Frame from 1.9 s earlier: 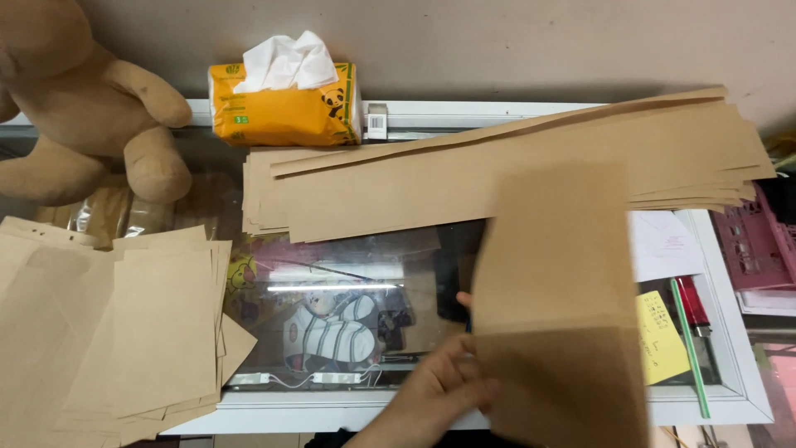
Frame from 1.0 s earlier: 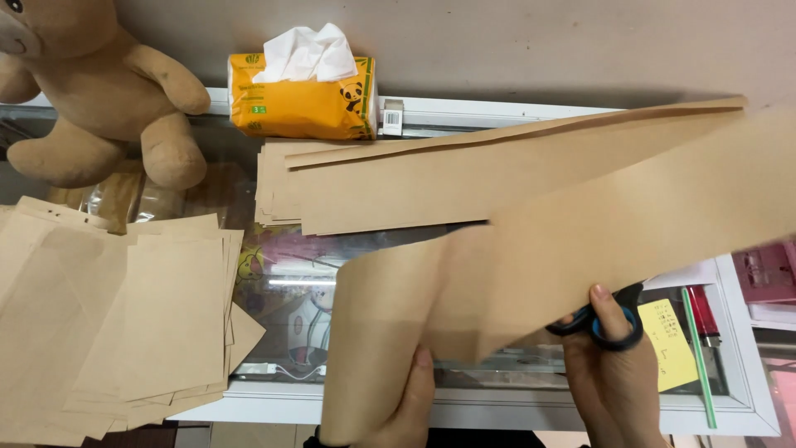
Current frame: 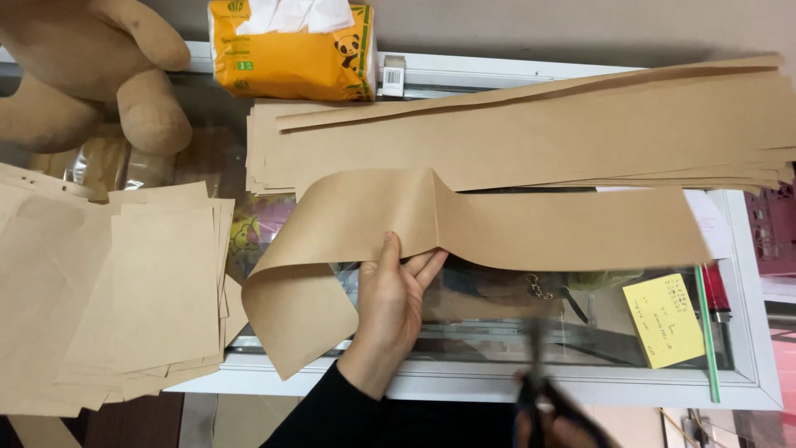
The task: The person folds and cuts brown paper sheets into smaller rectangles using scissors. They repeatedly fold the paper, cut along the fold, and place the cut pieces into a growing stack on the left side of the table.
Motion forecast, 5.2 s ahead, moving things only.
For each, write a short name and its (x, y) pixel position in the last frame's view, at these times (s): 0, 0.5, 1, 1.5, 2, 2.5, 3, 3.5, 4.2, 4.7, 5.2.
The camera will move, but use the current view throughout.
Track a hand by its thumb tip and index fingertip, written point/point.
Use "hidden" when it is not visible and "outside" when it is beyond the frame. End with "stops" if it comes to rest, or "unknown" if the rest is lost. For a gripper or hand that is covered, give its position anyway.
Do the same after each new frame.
black and blue scissors: (536, 380) (479, 326) (474, 318) (470, 317) (467, 314) (475, 300) (469, 298) (468, 282) (467, 275) (542, 261) (558, 252)
brown paper piece: (404, 218) (421, 228) (415, 226) (410, 227) (402, 226) (405, 233) (400, 233) (390, 237) (351, 250) (326, 242) (429, 251)
left hand: (389, 232)/(403, 215) (415, 254)/(442, 239) (412, 254)/(452, 260) (405, 256)/(439, 246) (400, 253)/(439, 244) (409, 261)/(450, 280) (405, 262)/(444, 262) (402, 264)/(439, 253) (401, 268)/(446, 293) (366, 259)/(371, 303) (458, 327)/(457, 290)
right hand: (550, 420)/(522, 375) (501, 370)/(469, 331) (494, 358)/(467, 317) (492, 363)/(471, 325) (482, 364)/(477, 320) (494, 350)/(483, 313) (480, 349)/(479, 304) (482, 328)/(468, 298) (479, 325)/(466, 293) (527, 309)/(543, 260) (561, 300)/(539, 290)

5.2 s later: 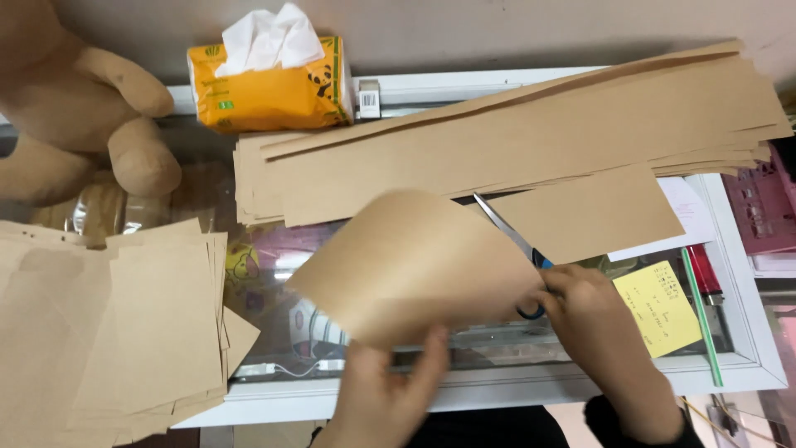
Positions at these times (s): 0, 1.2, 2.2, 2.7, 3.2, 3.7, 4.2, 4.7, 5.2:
brown paper piece: (404, 264) (446, 304) (470, 331) (476, 312) (408, 289) (409, 281) (403, 282) (400, 290) (404, 294)
left hand: (438, 334)/(434, 299) (379, 291)/(409, 265) (445, 319)/(455, 297) (415, 327)/(422, 322) (363, 262)/(357, 237) (432, 296)/(404, 253) (391, 275)/(333, 240) (391, 283)/(328, 249) (384, 288)/(322, 258)
right hand: (546, 298)/(525, 291) (486, 327)/(522, 371) (493, 284)/(487, 275) (536, 256)/(534, 254) (463, 276)/(460, 278) (463, 276)/(462, 276) (462, 278)/(464, 280) (465, 281)/(464, 285) (471, 284)/(471, 286)

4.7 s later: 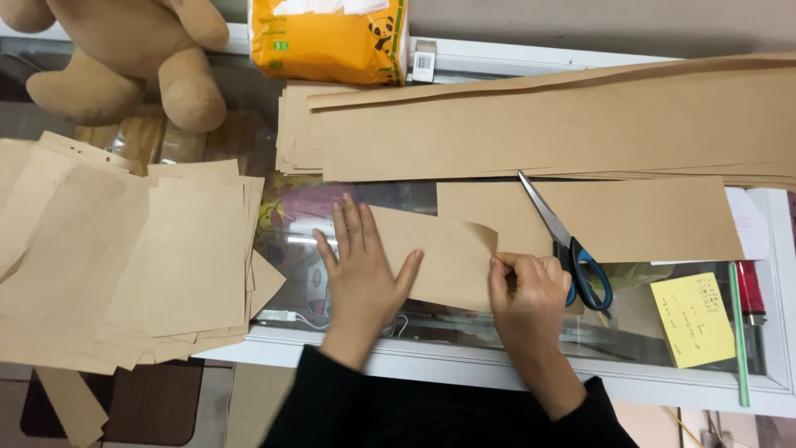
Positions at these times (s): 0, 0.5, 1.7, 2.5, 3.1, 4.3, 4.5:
black and blue scissors: (567, 244) (567, 244) (567, 244) (567, 244) (564, 256) (474, 309) (476, 296)
brown paper piece: (430, 258) (433, 263) (480, 279) (415, 232) (430, 184) (421, 181) (426, 186)
left hand: (423, 249)/(363, 206) (415, 253)/(356, 214) (399, 278)/(403, 267) (391, 262)/(389, 262) (419, 234)/(411, 253) (415, 214)/(427, 211) (421, 220)/(432, 218)
right hand: (498, 259)/(497, 263) (504, 263)/(503, 265) (556, 285)/(554, 245) (604, 260)/(604, 234) (557, 284)/(583, 259) (495, 353)/(472, 311) (492, 340)/(474, 298)

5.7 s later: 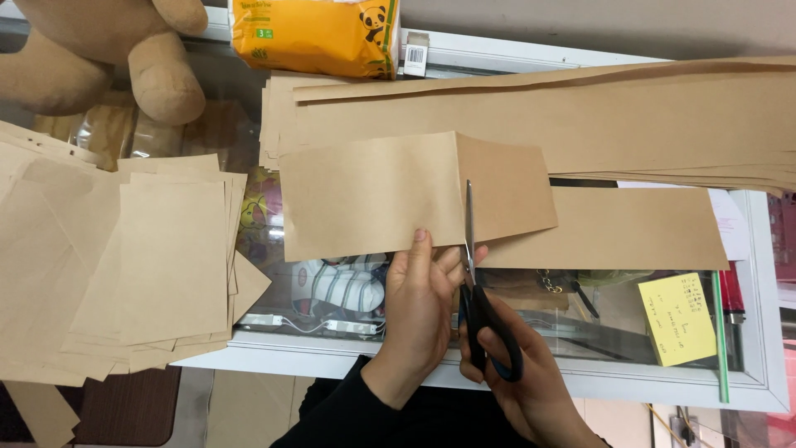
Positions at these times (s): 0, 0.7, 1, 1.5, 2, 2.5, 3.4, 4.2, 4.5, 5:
black and blue scissors: (473, 286) (469, 284) (468, 281) (467, 281) (477, 267) (477, 245) (474, 242) (474, 234) (457, 268) (645, 267)
brown paper piece: (404, 195) (398, 194) (395, 194) (389, 192) (389, 194) (385, 197) (379, 197) (380, 198) (332, 190) (479, 203)
small brown paper rectangle: hidden hidden hidden hidden hidden hidden hidden (512, 179) (526, 197) (526, 197)
left hand: (422, 228)/(425, 255) (417, 226)/(424, 254) (415, 226)/(420, 257) (416, 227)/(448, 223) (419, 230)/(442, 233) (424, 234)/(437, 254) (421, 232)/(430, 258) (423, 233)/(430, 263) (389, 229)/(402, 247) (430, 217)/(420, 222)
right hand: (483, 333)/(465, 295) (477, 335)/(465, 294) (476, 334)/(463, 290) (474, 333)/(464, 290) (489, 315)/(475, 287) (490, 287)/(477, 291) (479, 285)/(466, 281) (476, 277)/(463, 274) (468, 316)/(460, 277) (597, 296)/(627, 286)

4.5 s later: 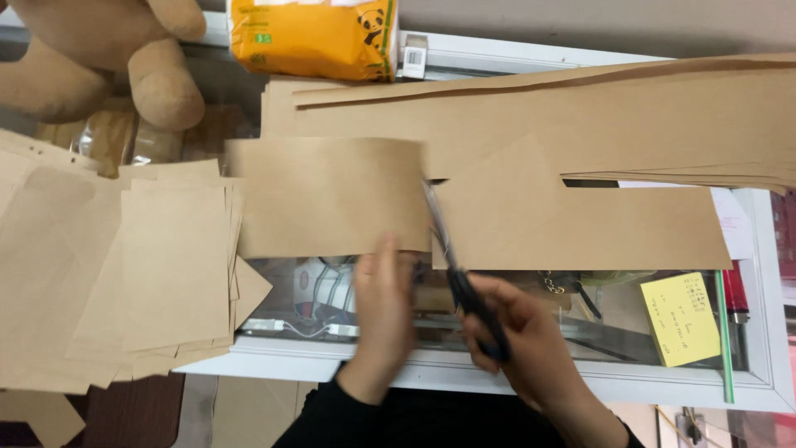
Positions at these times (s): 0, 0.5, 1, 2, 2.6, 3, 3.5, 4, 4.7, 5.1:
black and blue scissors: (455, 274) (646, 270) (637, 262) (607, 258) (613, 259) (623, 253) (627, 231) (642, 204) stops
brown paper piece: (330, 197) (478, 207) (511, 218) (197, 204) (144, 235) stops
brown paper strip: (581, 229) (581, 229) (581, 229) (581, 229) (581, 229) (548, 245) (488, 271) (466, 291) (447, 310) (444, 315)
small brown paper rectangle: (500, 193) (500, 193) (542, 223) (207, 325) (225, 258) hidden hidden hidden hidden hidden
left hand: (387, 235)/(401, 253) (428, 223)/(418, 227) (475, 199)/(465, 173) (139, 238)/(138, 216) (417, 224)/(408, 207) (458, 247)/(440, 197) (385, 266)/(404, 213) (471, 316)/(498, 286) (443, 320)/(467, 298) (448, 325)/(451, 290)
right hand: (467, 322)/(458, 282) (597, 299)/(627, 289) (584, 295)/(613, 282) (569, 286)/(598, 278) (574, 294)/(606, 280) (578, 292)/(605, 272) (607, 277)/(609, 258) (623, 237)/(619, 229) (483, 310)/(494, 277) (466, 332)/(492, 281)

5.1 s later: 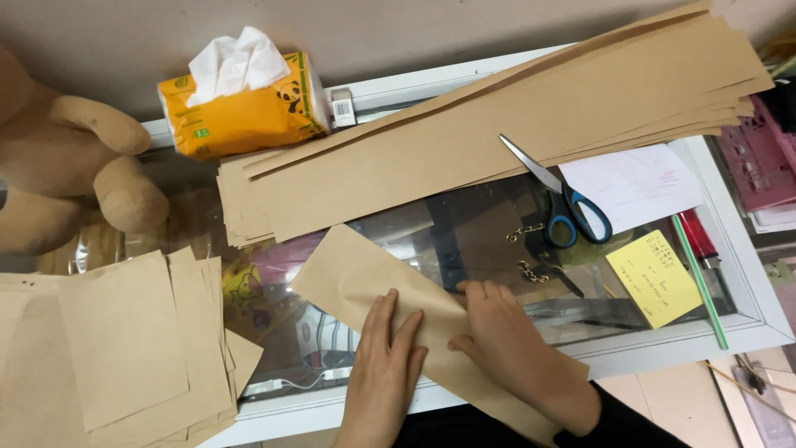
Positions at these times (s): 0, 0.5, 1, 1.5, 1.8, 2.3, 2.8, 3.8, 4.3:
brown paper strip: (435, 333) (357, 272) (385, 366) (419, 272) (437, 303) (436, 305) (439, 306) (435, 291) (421, 278)
left hand: (422, 346)/(415, 313) (382, 331)/(356, 295) (353, 340)/(373, 349) (372, 316)/(362, 315) (386, 324)/(379, 299) (375, 315)/(345, 266) (374, 312)/(345, 263) (366, 283)/(375, 278) (356, 253)/(357, 282)
right hand: (449, 347)/(461, 291) (460, 303)/(459, 293) (493, 318)/(479, 307) (476, 326)/(463, 312) (502, 257)/(502, 221) (490, 271)/(492, 259) (496, 266)/(494, 267) (500, 259)/(498, 265) (481, 257)/(485, 258)

